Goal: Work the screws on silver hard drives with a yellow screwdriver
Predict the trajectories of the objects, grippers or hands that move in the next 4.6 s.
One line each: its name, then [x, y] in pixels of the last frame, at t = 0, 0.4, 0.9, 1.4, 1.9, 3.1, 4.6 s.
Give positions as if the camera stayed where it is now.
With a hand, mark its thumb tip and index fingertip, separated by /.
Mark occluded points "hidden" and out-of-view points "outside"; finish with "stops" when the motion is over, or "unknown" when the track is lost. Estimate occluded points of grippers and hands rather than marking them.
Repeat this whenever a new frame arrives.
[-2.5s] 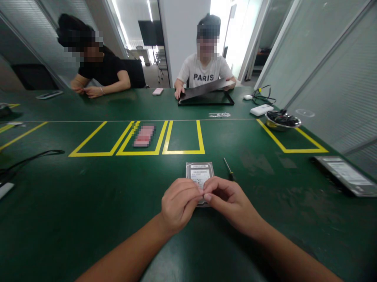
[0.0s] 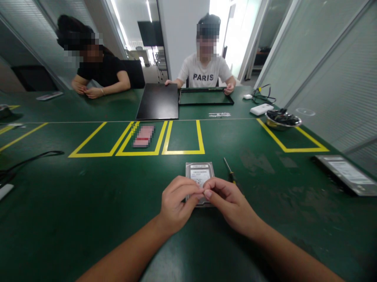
tiny metal screw: [203, 191] [203, 192] hidden hidden hidden [188, 202] hidden
left hand: [200, 194]/[203, 191] [201, 194]/[203, 193] [190, 182]/[190, 184] [197, 185]/[195, 188] [196, 183]/[197, 184] [186, 202]/[189, 205] [186, 205]/[185, 209]
right hand: [204, 191]/[205, 197] [205, 191]/[205, 196] [201, 208]/[196, 192] [204, 210]/[196, 191] [203, 205]/[196, 189] [204, 204]/[196, 188] [235, 185]/[232, 179]

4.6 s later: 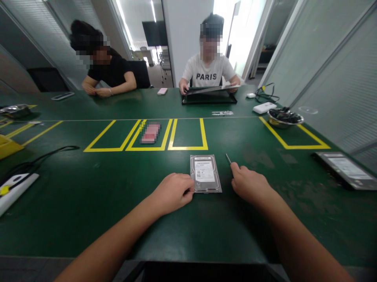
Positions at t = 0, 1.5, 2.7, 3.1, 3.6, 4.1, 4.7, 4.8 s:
yellow and black screwdriver: [231, 164] [223, 159] [198, 167] [196, 166] [196, 165] [197, 164] [191, 167] [189, 168]
right hand: [236, 176]/[233, 172] [228, 158]/[220, 145] [199, 170]/[198, 163] [198, 169]/[197, 163] [197, 167]/[199, 161] [194, 162]/[204, 159] [196, 171]/[190, 163] [197, 173]/[190, 167]

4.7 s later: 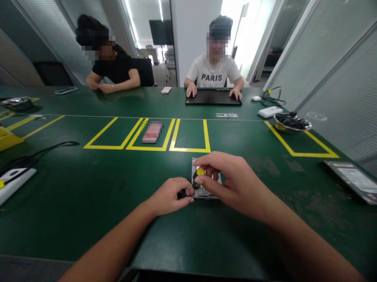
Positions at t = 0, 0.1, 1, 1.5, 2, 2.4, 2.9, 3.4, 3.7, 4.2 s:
yellow and black screwdriver: [199, 178] [197, 179] [194, 181] [193, 182] [195, 180] [192, 182] stops
right hand: [201, 178]/[195, 169] [202, 181]/[195, 174] [194, 183]/[193, 182] [195, 182]/[191, 180] [198, 182]/[190, 178] [197, 184]/[189, 179] [196, 186]/[189, 178] [194, 185]/[191, 178] [196, 185]/[189, 177] [199, 185]/[189, 180]

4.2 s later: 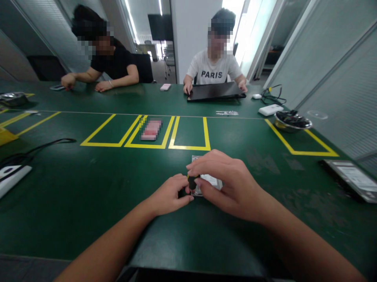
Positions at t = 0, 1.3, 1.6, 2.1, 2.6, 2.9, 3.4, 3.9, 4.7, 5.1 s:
right hand: [201, 183]/[190, 179] [194, 186]/[189, 181] [199, 184]/[187, 178] [196, 185]/[188, 178] [192, 189]/[190, 180] [193, 186]/[187, 175] [191, 187]/[190, 178] [191, 186]/[193, 178] [198, 180]/[191, 177] [197, 181]/[191, 177]

